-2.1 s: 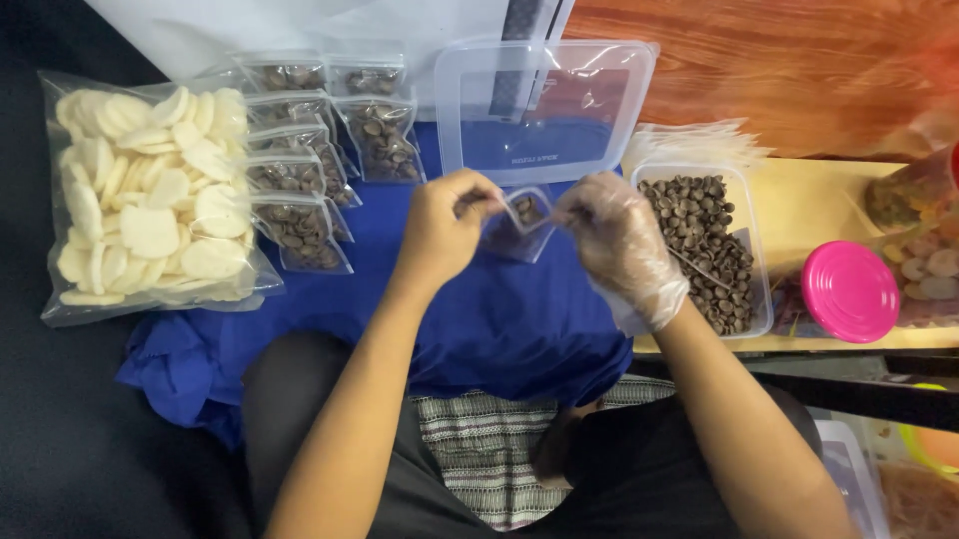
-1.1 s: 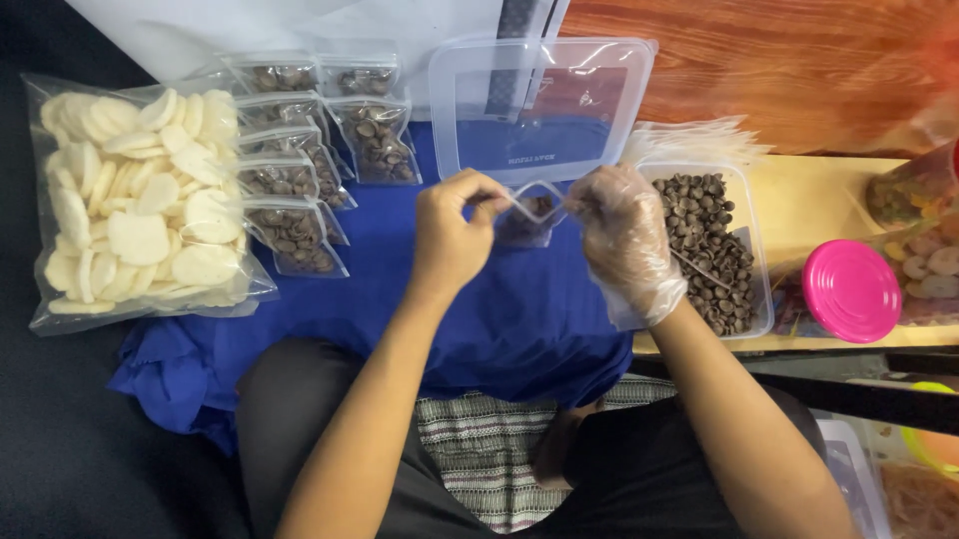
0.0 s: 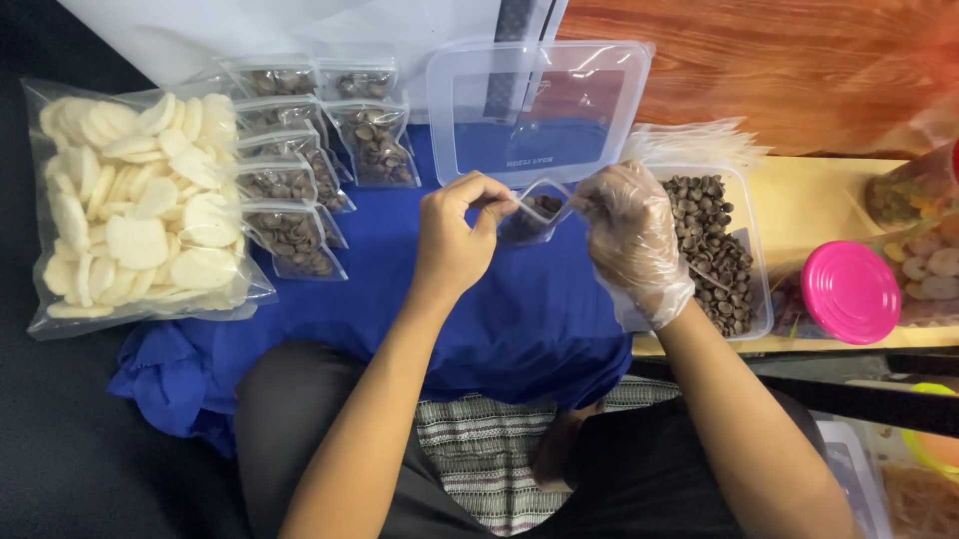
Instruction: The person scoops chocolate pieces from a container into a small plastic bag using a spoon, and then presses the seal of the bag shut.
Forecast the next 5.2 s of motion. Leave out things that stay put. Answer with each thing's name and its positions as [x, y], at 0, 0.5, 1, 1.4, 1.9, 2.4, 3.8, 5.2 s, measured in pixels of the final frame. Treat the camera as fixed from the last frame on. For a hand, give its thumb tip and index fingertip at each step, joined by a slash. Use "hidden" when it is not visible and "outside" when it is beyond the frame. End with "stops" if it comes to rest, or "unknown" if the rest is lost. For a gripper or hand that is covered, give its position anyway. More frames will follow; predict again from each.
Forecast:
left hand: [517, 198]/[510, 207] [519, 205]/[514, 213] [524, 207]/[519, 215] [532, 218]/[527, 223] [515, 200]/[508, 207] [523, 204]/[519, 214] stops
right hand: [567, 198]/[580, 207] [569, 203]/[579, 206] [566, 208]/[570, 211] [567, 209]/[572, 221] [579, 208]/[571, 203] [581, 237]/[553, 225] [593, 228]/[562, 218] [572, 225]/[558, 216]

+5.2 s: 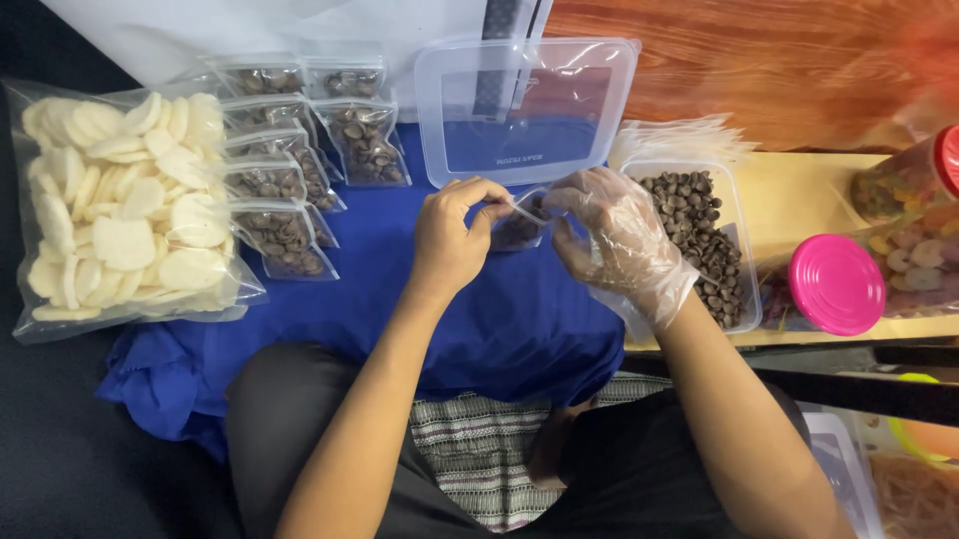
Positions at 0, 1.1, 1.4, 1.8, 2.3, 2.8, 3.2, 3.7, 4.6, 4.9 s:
small clear zip bag of chocolate pieces: [520, 222] [529, 212] [554, 218] [620, 205] [612, 215] [587, 227] [572, 228] stops
metal spoon: [706, 279] [706, 279] [706, 279] [706, 279] [697, 212] [696, 217] [707, 213] [726, 190] stops
left hand: [513, 199]/[510, 208] [525, 206]/[517, 210] [588, 273]/[580, 189] [634, 233]/[627, 192] [665, 253]/[624, 202] [632, 260]/[611, 207] [620, 263]/[614, 208] stops
right hand: [561, 220]/[547, 212] [555, 220]/[550, 215] [586, 222]/[574, 223] [677, 206]/[679, 179] [679, 236]/[683, 230] [689, 244]/[689, 241] [665, 245]/[670, 241] [677, 198]/[670, 199] [700, 196]/[683, 205] [696, 197]/[681, 203]

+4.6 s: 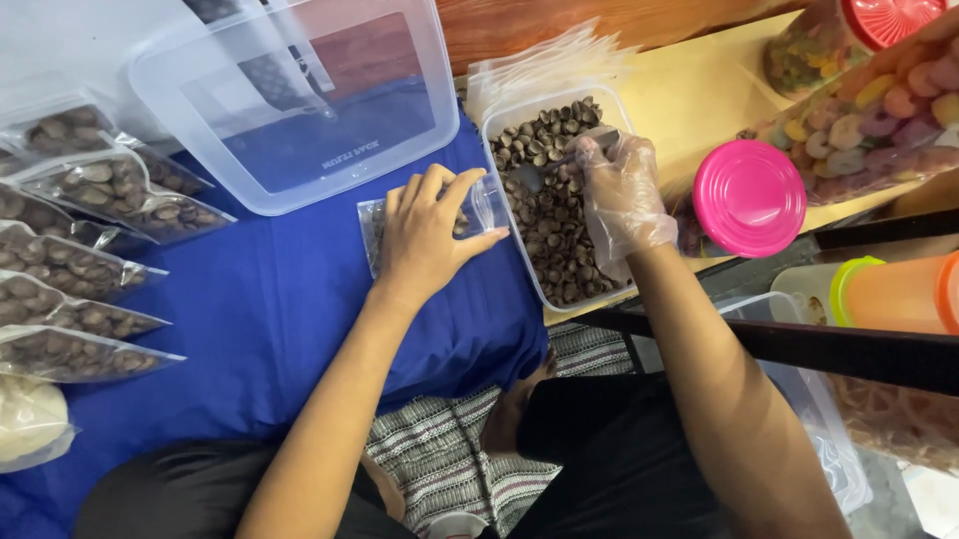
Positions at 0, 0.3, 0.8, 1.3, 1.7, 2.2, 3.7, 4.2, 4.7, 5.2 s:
metal spoon: [557, 163] [555, 163] [572, 172] [563, 176] [557, 175] [554, 178] [561, 166] [573, 152] [544, 158] [557, 162]
right hand: [580, 135]/[566, 149] [575, 138]/[560, 149] [610, 159]/[596, 161] [606, 154]/[589, 159] [583, 148]/[574, 154] [574, 153]/[560, 162] [589, 146]/[575, 156] [606, 139]/[593, 143] [558, 154]/[546, 150] [577, 145]/[567, 148]

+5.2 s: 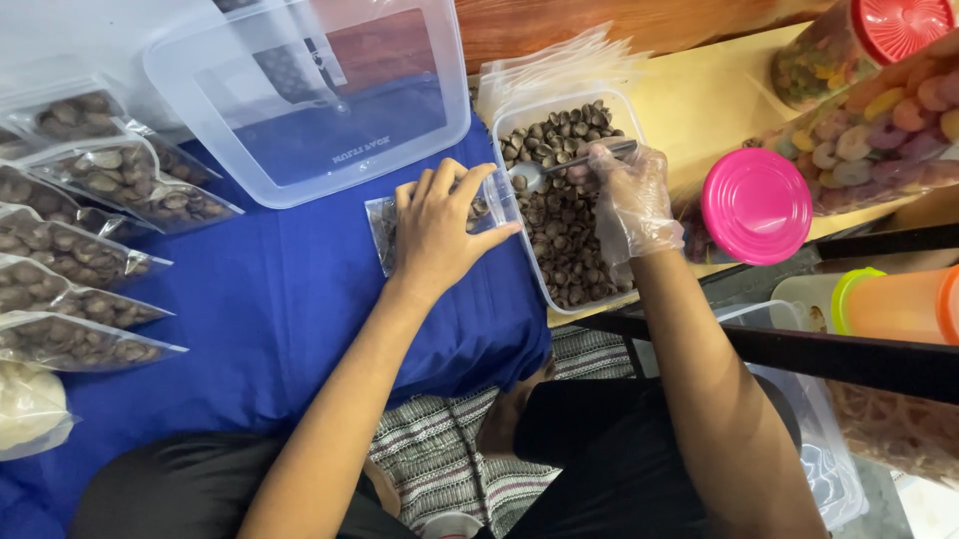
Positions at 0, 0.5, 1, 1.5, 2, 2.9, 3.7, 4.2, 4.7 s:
metal spoon: [568, 163] [567, 169] [559, 168] [577, 169] [555, 165] [597, 172] [570, 181] [563, 185] [590, 166]
right hand: [589, 148]/[578, 151] [589, 155]/[577, 157] [575, 153]/[562, 156] [605, 154]/[592, 158] [568, 154]/[557, 154] [615, 162]/[606, 162] [599, 165]/[579, 167] [584, 168]/[569, 173] [630, 142]/[607, 153]

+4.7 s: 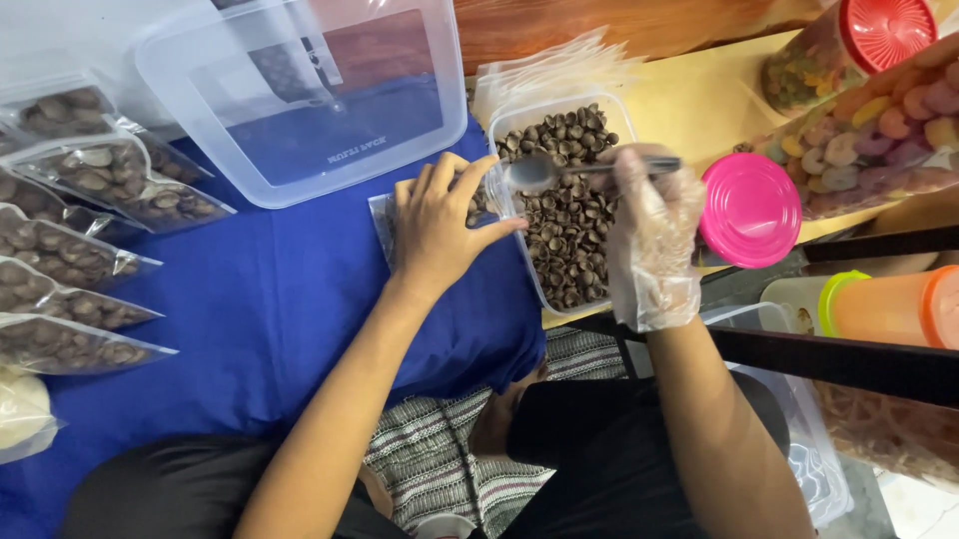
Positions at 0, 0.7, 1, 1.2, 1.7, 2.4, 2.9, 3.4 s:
metal spoon: [587, 169] [574, 178] [562, 188] [571, 180] [579, 187] [586, 174] [586, 180] [601, 173]
right hand: [627, 147]/[605, 157] [582, 163]/[571, 163] [584, 171]/[569, 189] [590, 162]/[576, 171] [607, 170]/[594, 173] [614, 155]/[603, 160] stops

